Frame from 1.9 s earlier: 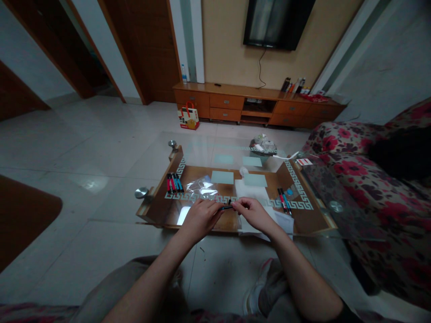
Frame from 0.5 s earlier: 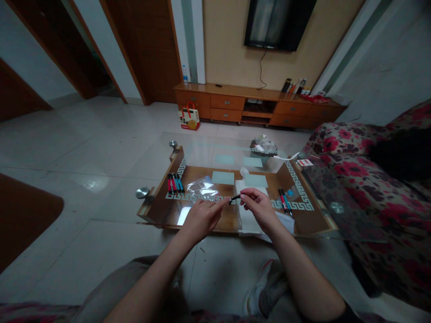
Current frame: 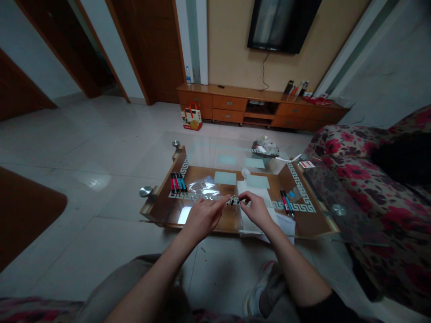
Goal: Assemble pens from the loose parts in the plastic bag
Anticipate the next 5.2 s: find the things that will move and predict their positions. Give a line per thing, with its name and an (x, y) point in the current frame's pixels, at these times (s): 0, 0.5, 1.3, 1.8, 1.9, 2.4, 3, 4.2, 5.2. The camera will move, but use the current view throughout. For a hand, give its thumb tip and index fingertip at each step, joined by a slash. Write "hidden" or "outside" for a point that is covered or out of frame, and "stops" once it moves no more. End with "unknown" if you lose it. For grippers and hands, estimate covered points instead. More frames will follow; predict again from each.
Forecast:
white pen refill: (230, 198) hidden hidden (235, 207) (235, 208) (232, 207) (221, 199) (224, 201) (232, 211)
left hand: (220, 209)/(230, 197) (219, 210)/(229, 197) (220, 210)/(230, 198) (225, 215)/(233, 209) (226, 215)/(233, 210) (223, 213)/(228, 209) (218, 207)/(222, 203) (218, 209)/(222, 205) (224, 216)/(228, 213)
right hand: (243, 202)/(239, 199) (239, 205)/(234, 200) (246, 200)/(243, 189) (243, 206)/(240, 197) (241, 207)/(238, 199) (242, 204)/(240, 198) (238, 210)/(237, 207) (243, 211)/(240, 209) (237, 210)/(235, 212)

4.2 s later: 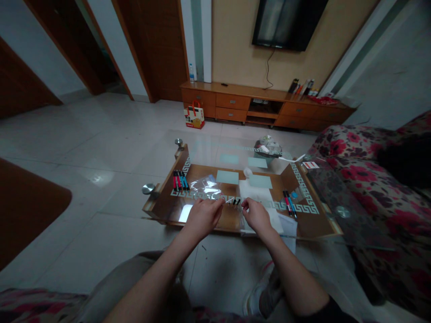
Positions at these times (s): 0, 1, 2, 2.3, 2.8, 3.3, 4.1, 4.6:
blue and black pen barrel: hidden hidden hidden hidden hidden (216, 195) (212, 197) (215, 205)
white pen refill: (226, 200) (234, 210) stops
left hand: (221, 208)/(224, 204) (226, 215)/(231, 213) (220, 208)/(227, 202) (216, 211)/(227, 199) (216, 208)/(224, 203) (226, 212)/(235, 211) (216, 199)/(217, 194) (217, 201)/(215, 194)
right hand: (246, 210)/(243, 208) (239, 210)/(238, 211) (249, 213)/(249, 214) (248, 215)/(248, 215) (245, 201)/(246, 204) (237, 206)/(232, 207) (251, 206)/(250, 196) (253, 202)/(255, 198)

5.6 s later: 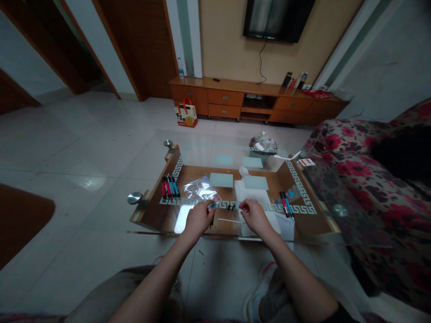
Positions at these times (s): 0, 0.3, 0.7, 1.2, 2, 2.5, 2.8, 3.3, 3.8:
blue and black pen barrel: (212, 212) (213, 212) (212, 216) (212, 216) (212, 213) (210, 213) (208, 214) (228, 219) (228, 221)
left hand: (214, 209)/(214, 203) (211, 212)/(211, 203) (207, 223)/(208, 209) unknown
right hand: (245, 213)/(240, 209) (243, 214)/(240, 211) (254, 218)/(253, 219) (255, 226)/(254, 221) (248, 220)/(244, 216) (250, 217)/(248, 219) (250, 214)/(249, 216) (238, 210)/(237, 208) (233, 214)/(232, 213)

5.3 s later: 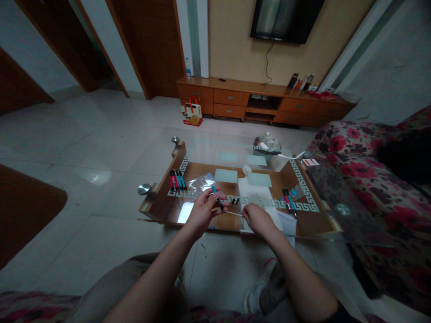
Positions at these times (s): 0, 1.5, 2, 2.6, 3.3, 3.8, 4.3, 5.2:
blue and black pen barrel: (218, 197) (224, 203) (228, 206) (229, 209) (230, 208) (221, 203) (214, 204) hidden
white pen refill: (234, 214) (249, 195) (242, 197) (243, 199) (239, 201) (229, 195) (223, 193) (230, 200)
left hand: (220, 194)/(220, 191) (229, 208)/(228, 204) (232, 211)/(233, 205) (233, 212)/(236, 208) (232, 212)/(236, 209) (227, 203)/(232, 199) (224, 198)/(228, 201) (226, 205)/(230, 205)
right hand: (245, 214)/(245, 217) (260, 188)/(259, 183) (252, 191)/(252, 188) (254, 190)/(253, 186) (236, 202)/(238, 205) (237, 203)/(235, 206) (241, 208)/(241, 211) (244, 198)/(243, 196)

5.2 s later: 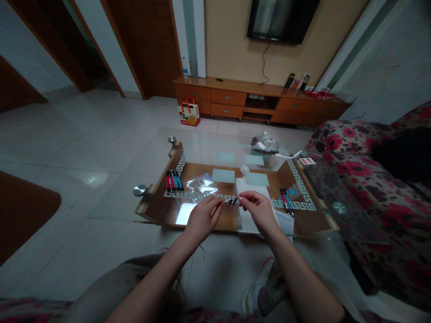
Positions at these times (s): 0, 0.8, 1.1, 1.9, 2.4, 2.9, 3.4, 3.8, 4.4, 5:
left hand: (222, 206)/(226, 205) (224, 208)/(228, 206) (225, 210)/(229, 206) (226, 212)/(229, 207) (227, 212)/(230, 208) (220, 200)/(221, 200) (207, 191)/(208, 191) (212, 193)/(213, 194) (220, 202)/(223, 202) (221, 204)/(224, 204)
right hand: (240, 198)/(240, 196) (235, 203)/(235, 201) (232, 206)/(231, 201) (230, 207)/(231, 200) (231, 207)/(232, 200) (246, 195)/(245, 191) (237, 203)/(234, 195) (237, 204)/(233, 200) (244, 195)/(243, 192) (242, 197)/(240, 195)

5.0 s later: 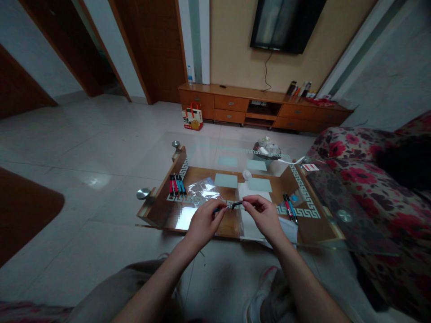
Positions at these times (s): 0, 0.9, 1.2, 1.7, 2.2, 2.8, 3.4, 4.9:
blue and black pen barrel: (218, 212) (223, 211) (224, 213) (224, 214) (229, 220) (229, 221) (219, 217) (223, 201)
black pen grip section: (238, 204) (234, 207) (233, 210) (231, 213) (236, 219) (233, 221) (227, 215) (232, 196)
small black pen cap: (233, 206) (233, 206) (233, 206) (233, 206) (233, 206) (233, 206) (233, 206) (248, 198)
left hand: (225, 210)/(228, 210) (225, 213)/(228, 210) (227, 216)/(230, 213) (228, 217)/(232, 214) (230, 224)/(234, 223) (229, 223)/(231, 224) (220, 221)/(220, 222) (220, 208)/(227, 201)
right hand: (245, 203)/(244, 200) (243, 207)/(240, 205) (241, 211)/(237, 208) (238, 212)/(237, 215) (240, 216)/(240, 224) (236, 219)/(238, 227) (236, 217)/(238, 222) (252, 199)/(252, 196)

